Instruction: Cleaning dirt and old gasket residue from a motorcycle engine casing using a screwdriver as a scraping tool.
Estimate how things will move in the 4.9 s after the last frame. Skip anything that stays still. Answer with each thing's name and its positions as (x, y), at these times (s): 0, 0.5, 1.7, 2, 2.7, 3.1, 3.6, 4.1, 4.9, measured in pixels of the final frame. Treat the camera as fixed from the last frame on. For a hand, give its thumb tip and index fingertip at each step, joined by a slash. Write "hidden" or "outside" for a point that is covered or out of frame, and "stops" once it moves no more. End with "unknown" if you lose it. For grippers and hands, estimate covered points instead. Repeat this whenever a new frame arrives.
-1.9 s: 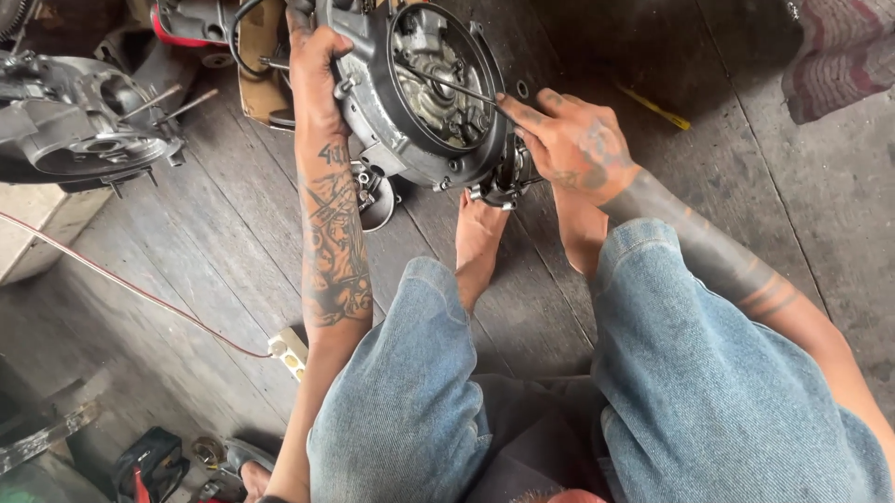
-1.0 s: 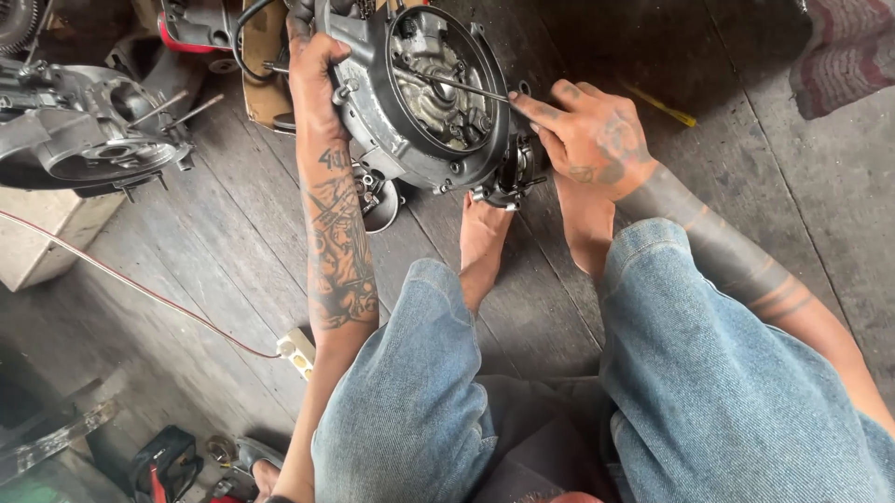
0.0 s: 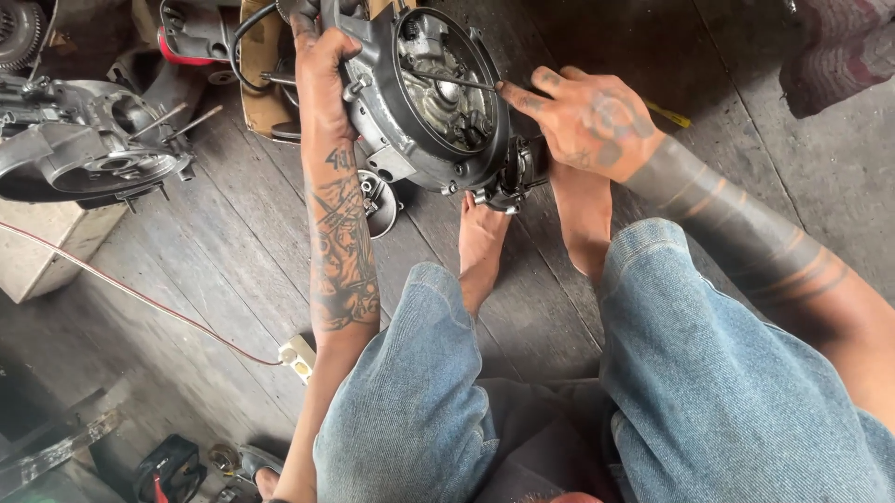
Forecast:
gray metal engine casing: (427, 101) (426, 103) (420, 103) (421, 106) (418, 107) (419, 107) (418, 114) (412, 106) (438, 123)
long dark-handled screwdriver: (501, 89) (502, 93) (480, 109) (477, 116) (472, 124) (461, 131) (458, 114) (465, 102) (582, 154)
left hand: (347, 41)/(335, 13) (345, 45)/(352, 46) (345, 47)/(339, 32) (341, 48)/(334, 22) (338, 61)/(320, 6) (340, 55)/(325, 14) (337, 72)/(317, 23) (332, 61)/(333, 52) (361, 86)/(332, 28)
right hand: (551, 111)/(505, 82) (545, 116)/(504, 88) (523, 147)/(484, 104) (510, 148)/(482, 108) (504, 151)/(471, 115) (479, 155)/(459, 115) (495, 140)/(461, 111) (504, 133)/(468, 97) (622, 167)/(587, 142)

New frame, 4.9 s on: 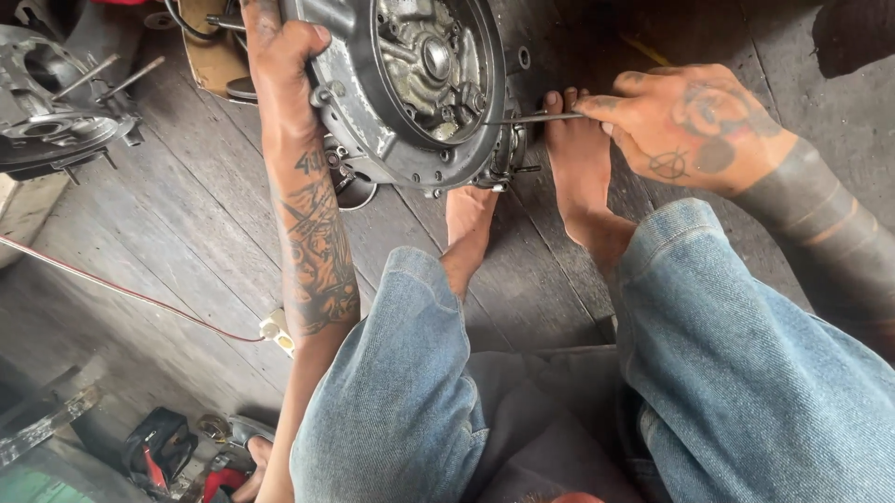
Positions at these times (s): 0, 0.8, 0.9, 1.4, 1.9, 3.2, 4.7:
gray metal engine casing: (413, 81) (435, 85) (434, 87) (444, 83) (448, 85) (453, 88) (445, 87)
long dark-handled screwdriver: (579, 115) (564, 114) (566, 114) (586, 118) (600, 73) (576, 118) (544, 124)
left hand: (318, 37)/outside (380, 56)/outside (380, 53)/outside (383, 55)/outside (389, 54)/outside (405, 65)/outside (397, 83)/outside
right hand: (624, 128)/(584, 100) (620, 137)/(594, 119) (617, 134)/(578, 107) (641, 140)/(613, 117) (645, 88)/(610, 45) (638, 128)/(640, 128) (576, 135)/(555, 102)

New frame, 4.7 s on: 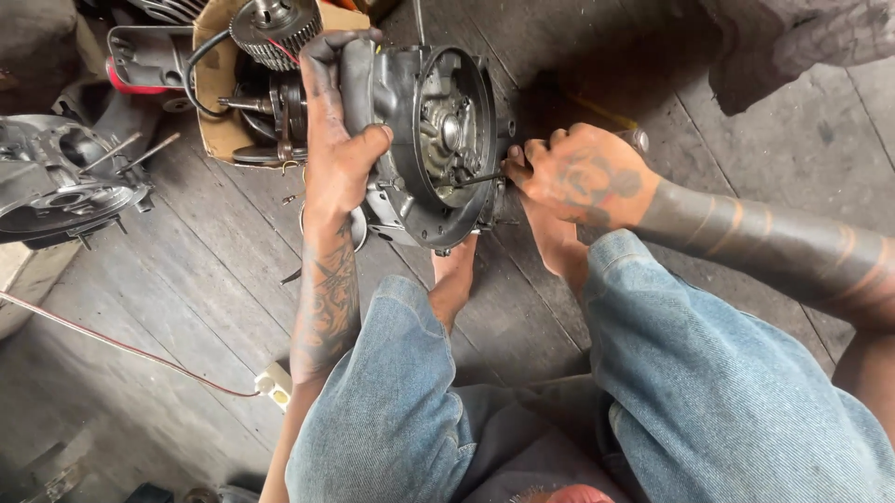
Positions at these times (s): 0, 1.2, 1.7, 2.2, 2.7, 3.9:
long dark-handled screwdriver: (515, 173) (527, 145) (556, 126) (568, 119) (511, 118) (504, 112)
left hand: (386, 140)/(355, 40) (396, 139)/(373, 40) (386, 144)/(328, 43) (357, 150)/(299, 54) (364, 131)/(288, 49) (354, 143)/(329, 48)
right hand: (543, 182)/(523, 155) (563, 158)/(538, 140) (578, 123)/(556, 105) (590, 119)/(568, 102) (524, 132)/(506, 117) (531, 137)/(512, 97)

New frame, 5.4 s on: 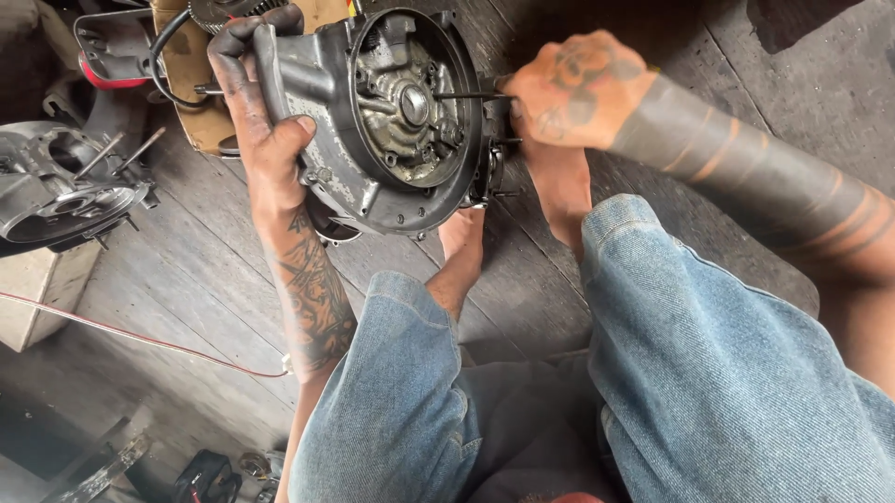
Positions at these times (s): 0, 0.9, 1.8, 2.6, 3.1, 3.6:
long dark-handled screwdriver: (509, 95) (477, 66) (464, 48) (441, 65) (440, 80) (452, 70)
left hand: (316, 126)/(253, 20) (311, 127)/(253, 20) (319, 95)/(226, 32) (303, 119)/(249, 14) (300, 133)/(264, 23) (300, 132)/(251, 24)
right hand: (528, 104)/(532, 87) (493, 73)/(457, 65) (494, 66)/(465, 24) (484, 86)/(445, 41) (510, 73)/(470, 50) (480, 83)/(448, 62)

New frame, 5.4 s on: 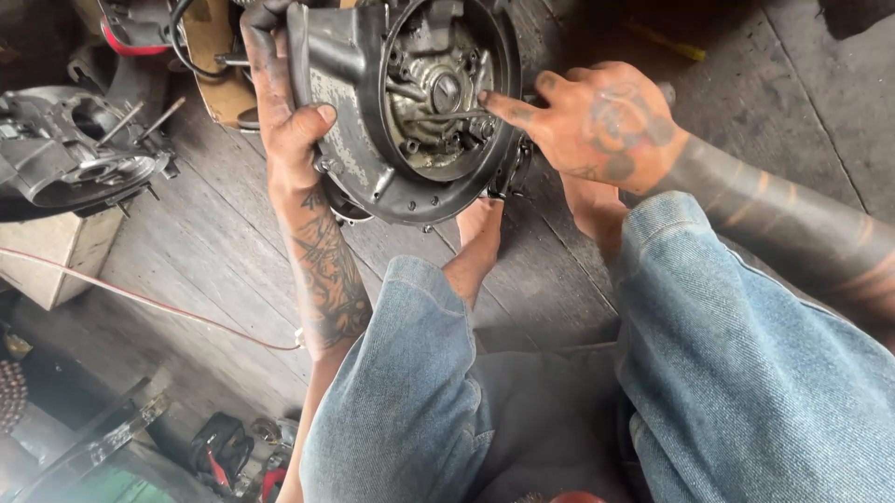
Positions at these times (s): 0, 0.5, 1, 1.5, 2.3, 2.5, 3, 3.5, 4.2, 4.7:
long dark-handled screwdriver: (492, 112) (493, 135) (512, 164) (514, 184) (511, 196) (512, 193) (510, 192) (511, 203) (503, 187) (502, 185)
left hand: (339, 119)/(284, 4) (337, 119)/(266, 5) (334, 118)/(258, 23) (334, 132)/(260, 30) (344, 134)/(273, 26) (338, 129)/(270, 24) (347, 133)/(288, 24) (345, 122)/(276, 19) (352, 131)/(300, 16) (352, 129)/(312, 20)
right hand: (552, 137)/(497, 113) (524, 135)/(500, 114) (544, 170)/(542, 151) (526, 183)/(514, 167) (510, 187)/(497, 161) (519, 190)/(501, 179) (520, 191)/(504, 177) (512, 192)/(503, 206) (511, 184)/(509, 164) (511, 185)/(510, 154)

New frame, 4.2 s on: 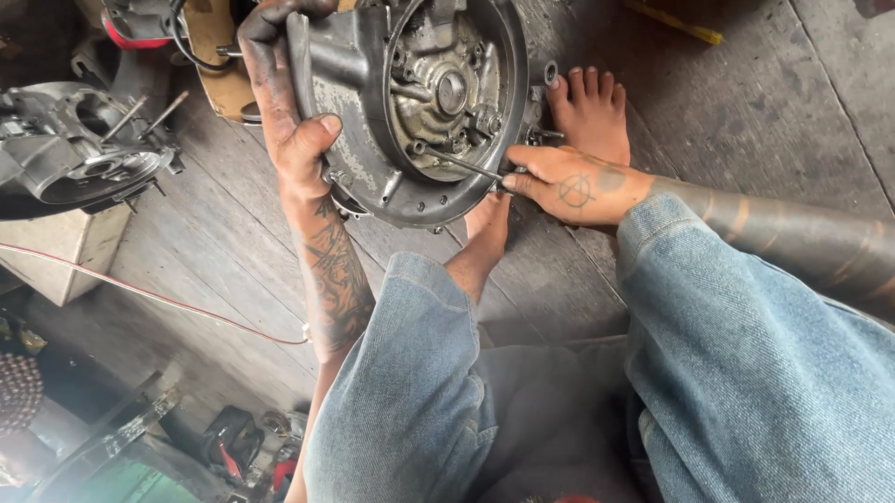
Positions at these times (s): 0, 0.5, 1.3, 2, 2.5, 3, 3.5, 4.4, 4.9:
gray metal engine casing: (415, 108) (418, 109) (415, 109) (420, 105) (429, 107) (437, 112) (420, 107) (423, 104) (407, 110)
long dark-handled screwdriver: (505, 180) (504, 178) (516, 187) (562, 137) (501, 151) (499, 152) (508, 138) (500, 149) (502, 153)
left hand: (346, 125)/(288, 5) (346, 123)/(301, 9) (347, 119)/(288, 4) (364, 113)/(284, 2) (381, 119)/(304, 2) (380, 135)/(314, 19) (357, 129)/(293, 22) (366, 120)/(297, 13) (343, 128)/(279, 28)
right hand: (513, 177)/(511, 156) (513, 178)/(511, 146) (521, 178)/(528, 150) (586, 159)/(576, 133) (538, 168)/(545, 168) (533, 160)/(557, 161) (527, 150)/(549, 148) (531, 157)/(547, 145) (520, 147)/(544, 98)

